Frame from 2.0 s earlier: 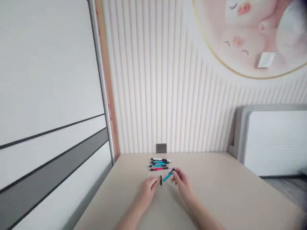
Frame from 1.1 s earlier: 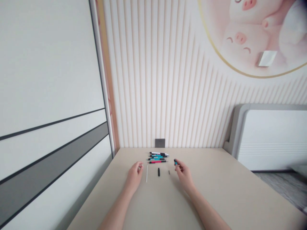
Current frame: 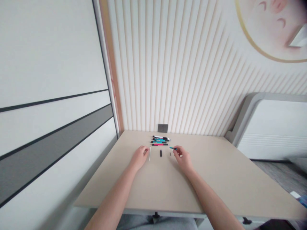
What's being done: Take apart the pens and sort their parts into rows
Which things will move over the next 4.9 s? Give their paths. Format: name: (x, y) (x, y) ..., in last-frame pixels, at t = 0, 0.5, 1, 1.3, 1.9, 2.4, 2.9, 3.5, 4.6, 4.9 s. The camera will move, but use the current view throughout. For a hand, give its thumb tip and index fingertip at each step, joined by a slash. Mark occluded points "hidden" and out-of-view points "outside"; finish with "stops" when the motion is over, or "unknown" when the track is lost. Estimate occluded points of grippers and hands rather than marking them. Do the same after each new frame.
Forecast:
blue pen barrel: (173, 148) (177, 143) (191, 146) (181, 148) (178, 154) stops
left hand: (148, 151)/(149, 152) (146, 150)/(147, 149) (139, 149)/(140, 148) stops
right hand: (174, 151)/(174, 149) (178, 148)/(177, 146) (193, 148)/(193, 146) (183, 151)/(181, 148) (178, 156)/(178, 155) (178, 157)/(178, 155) (178, 156)/(178, 155) stops

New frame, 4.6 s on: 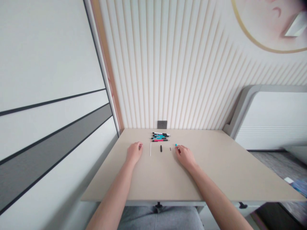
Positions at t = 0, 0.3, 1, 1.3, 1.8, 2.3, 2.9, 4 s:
red pen barrel: (158, 141) (158, 141) (158, 141) (158, 139) (157, 149) (159, 151) (157, 148) (161, 152)
black grip section of the red pen: (166, 141) (166, 141) (166, 141) (164, 140) (165, 150) (166, 151) (164, 147) (169, 153)
left hand: (141, 147)/(142, 146) (141, 148)/(142, 146) (148, 146)/(150, 147) (149, 147)/(151, 146) (156, 152)/(156, 150) (157, 152)/(155, 154) (155, 150)/(154, 152) (159, 154)/(159, 154)
right hand: (177, 149)/(176, 151) (177, 149)/(176, 151) (170, 142)/(167, 140) (169, 141)/(166, 141) (169, 152)/(166, 152) (170, 150)/(169, 157) (185, 148)/(184, 149) (173, 151)/(172, 157)

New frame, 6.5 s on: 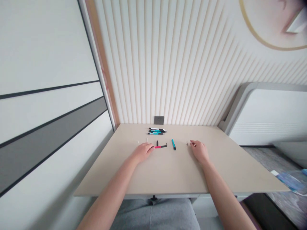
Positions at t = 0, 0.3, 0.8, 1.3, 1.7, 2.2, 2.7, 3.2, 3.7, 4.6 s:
right hand: (192, 143)/(190, 142) (192, 145)/(190, 142) (193, 142)/(190, 141) (176, 138)/(172, 140) (177, 136)/(172, 136) (194, 138)/(192, 135) (193, 139)/(190, 137) (192, 142)/(188, 138) (190, 144)/(187, 144) (190, 146)/(187, 142)

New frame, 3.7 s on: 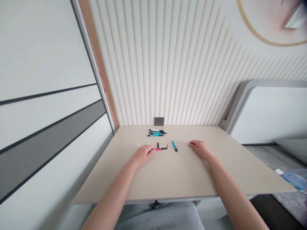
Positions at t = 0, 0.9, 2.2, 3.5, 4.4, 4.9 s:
right hand: (191, 144)/(189, 144) (191, 146)/(188, 142) (192, 141)/(190, 138) (169, 149)/(167, 149) (168, 148)/(166, 147) (167, 148)/(165, 144)

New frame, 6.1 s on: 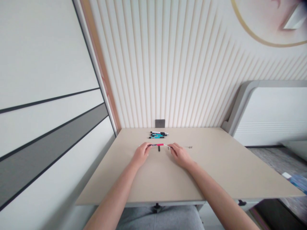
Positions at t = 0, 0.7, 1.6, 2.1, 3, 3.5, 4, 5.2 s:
red pen barrel: (158, 145) (158, 146) (160, 154) (159, 153) (142, 138) (135, 135) (135, 135) (158, 146)
left hand: (151, 147)/(152, 146) (152, 147)/(153, 147) (155, 152)/(155, 155) (154, 150)/(156, 151) (141, 141)/(141, 138) (135, 140)/(135, 137) (134, 141)/(134, 137) (158, 151)/(157, 149)
right hand: (171, 149)/(167, 147) (173, 150)/(166, 145) (165, 158)/(164, 157) (165, 158)/(164, 157) (165, 157)/(164, 159) (152, 150)/(151, 151) (142, 148)/(143, 149) (162, 154)/(159, 151)

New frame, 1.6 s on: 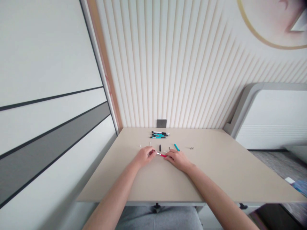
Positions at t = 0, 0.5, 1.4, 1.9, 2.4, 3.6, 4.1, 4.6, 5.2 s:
red pen barrel: (161, 155) (160, 153) (144, 137) (136, 135) (136, 135) (159, 147) (175, 145) (180, 147) (180, 148)
left hand: (156, 152)/(156, 155) (155, 150)/(157, 151) (142, 140)/(142, 137) (136, 140)/(136, 136) (136, 140)/(136, 136) (159, 151)/(158, 149) (162, 157)/(163, 152) (162, 159)/(163, 160) (162, 159)/(163, 160)
right hand: (166, 158)/(165, 158) (166, 158)/(165, 158) (166, 158)/(165, 159) (153, 150)/(152, 151) (143, 147)/(144, 149) (163, 154)/(160, 152) (174, 146)/(172, 144) (180, 148)/(179, 148) (181, 150)/(179, 149)

